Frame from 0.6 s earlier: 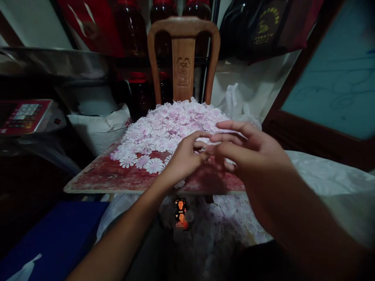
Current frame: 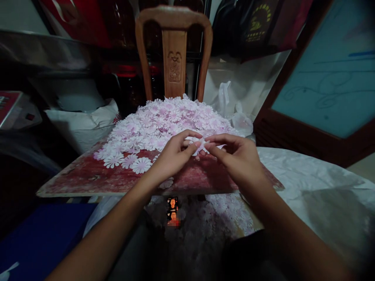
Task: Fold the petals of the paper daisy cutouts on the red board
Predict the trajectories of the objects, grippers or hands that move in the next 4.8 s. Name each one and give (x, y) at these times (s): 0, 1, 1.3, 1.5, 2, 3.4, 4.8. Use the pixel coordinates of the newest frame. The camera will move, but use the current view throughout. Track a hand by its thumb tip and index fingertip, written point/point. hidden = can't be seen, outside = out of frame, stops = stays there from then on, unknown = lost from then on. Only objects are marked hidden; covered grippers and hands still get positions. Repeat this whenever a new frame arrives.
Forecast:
white and pink paper daisy: (199, 145) (206, 176) hidden hidden hidden hidden hidden
white and pink paper daisy: hidden hidden hidden (183, 162) (180, 162) (189, 147) (177, 145)
left hand: (205, 143)/(204, 139) (188, 158)/(189, 154) (185, 168)/(186, 164) (188, 161)/(180, 166) (169, 170)/(174, 168) (193, 152)/(194, 147) (180, 147)/(174, 149)
right hand: (206, 147)/(205, 140) (206, 167)/(203, 162) (216, 225)/(207, 230) (210, 225)/(207, 226) (204, 227)/(201, 230) (196, 148)/(197, 146) (182, 142)/(185, 147)

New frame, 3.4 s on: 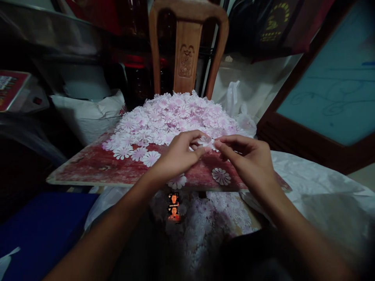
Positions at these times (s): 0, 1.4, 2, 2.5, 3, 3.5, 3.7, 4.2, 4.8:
white and pink paper daisy: (208, 143) (195, 140) (205, 143) (226, 150) (230, 206) hidden hidden hidden hidden
white and pink paper daisy: hidden hidden hidden hidden hidden hidden (202, 138) (226, 156) (227, 162)
left hand: (213, 148)/(212, 143) (200, 142)/(192, 143) (210, 138)/(199, 144) (229, 146)/(215, 152) (201, 136)/(192, 135) (198, 142)/(192, 146) (203, 138)/(197, 143) (218, 148)/(217, 149) (188, 155)/(187, 150)
right hand: (216, 144)/(216, 143) (202, 137)/(202, 143) (208, 145)/(208, 144) (230, 155)/(233, 154) (240, 201)/(238, 208) (232, 197)/(233, 200) (228, 185)/(227, 191) (231, 153)/(231, 150) (232, 159)/(232, 159)

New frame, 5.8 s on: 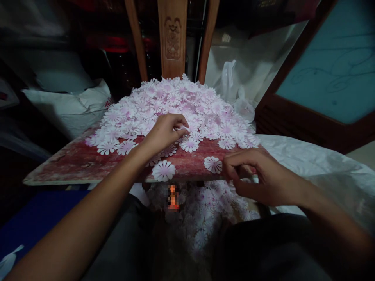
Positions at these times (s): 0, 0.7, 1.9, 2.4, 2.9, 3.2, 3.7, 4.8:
white and pink paper daisy: hidden hidden hidden hidden (181, 132) (210, 141) (214, 144) (222, 145)
left hand: (188, 132)/(188, 129) (205, 146)/(206, 149) unknown
right hand: (237, 184)/(244, 187) (217, 157)/(214, 146) (223, 142)/(220, 142) (223, 146)/(219, 143) (225, 149)/(222, 145) (219, 145)/(220, 126) (215, 152)/(218, 139) (221, 151)/(230, 142)

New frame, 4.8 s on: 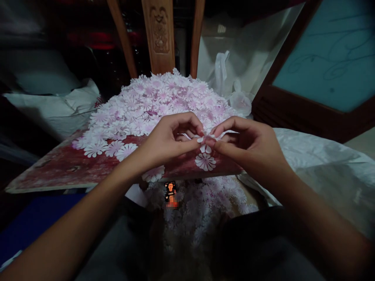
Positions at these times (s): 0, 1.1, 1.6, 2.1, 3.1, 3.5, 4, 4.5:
white and pink paper daisy: (206, 141) (208, 136) (202, 138) (204, 138) (190, 137) (192, 136) (191, 142) (188, 143)
left hand: (209, 144)/(202, 136) (204, 143)/(201, 124) (209, 142)/(202, 144) (206, 141)/(200, 147) (196, 133)/(187, 143) (195, 136)/(186, 144) (192, 141)/(181, 148) (189, 142)/(178, 150)
right hand: (203, 148)/(214, 138) (210, 138)/(215, 135) (203, 145)/(207, 136) (203, 151)/(205, 124) (195, 136)/(191, 134) (193, 138)/(191, 137) (191, 143)/(190, 142) (190, 144)/(187, 143)

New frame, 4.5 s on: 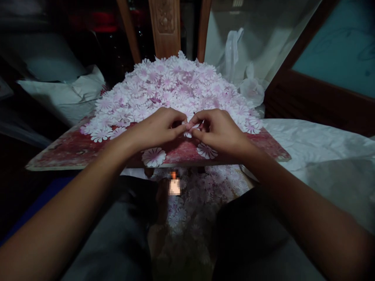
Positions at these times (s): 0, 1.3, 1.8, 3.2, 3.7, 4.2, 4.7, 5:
white and pink paper daisy: (189, 129) (201, 130) (213, 134) (217, 139) (221, 140) (222, 144) (218, 137) (208, 126)
left hand: (190, 128)/(179, 136) (204, 132)/(194, 138) (215, 136)/(204, 143) (219, 141)/(208, 147) (224, 141)/(213, 147) (222, 146)/(215, 151) (220, 138)/(215, 144) (207, 122)/(196, 134)
right hand: (191, 130)/(189, 130) (202, 134)/(198, 133) (214, 138)/(209, 138) (220, 144)/(213, 143) (224, 144)/(218, 144) (225, 148)/(216, 146) (221, 142)/(214, 140) (208, 129)/(209, 130)

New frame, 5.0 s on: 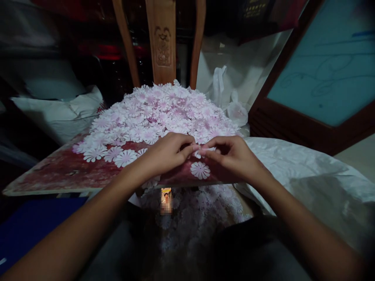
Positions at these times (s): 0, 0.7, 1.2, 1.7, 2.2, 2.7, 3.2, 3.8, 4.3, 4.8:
white and pink paper daisy: hidden hidden (153, 161) (165, 147) (177, 143) (177, 145) (175, 143) hidden hidden hidden
left hand: (199, 147)/(190, 157) (161, 172)/(160, 164) (154, 166)/(151, 160) (158, 147)/(157, 148) (173, 143)/(177, 141) (176, 140)/(173, 143) (179, 139)/(170, 145) (175, 144)/(177, 147) (158, 138)/(161, 140) (152, 141)/(147, 145)
right hand: (200, 153)/(201, 153) (179, 161)/(190, 168) (183, 160)/(189, 151) (172, 154)/(177, 143) (172, 149)/(176, 133) (174, 146)/(179, 146) (178, 144)/(180, 144) (181, 153)/(188, 152) (162, 144)/(173, 143) (156, 145)/(168, 144)

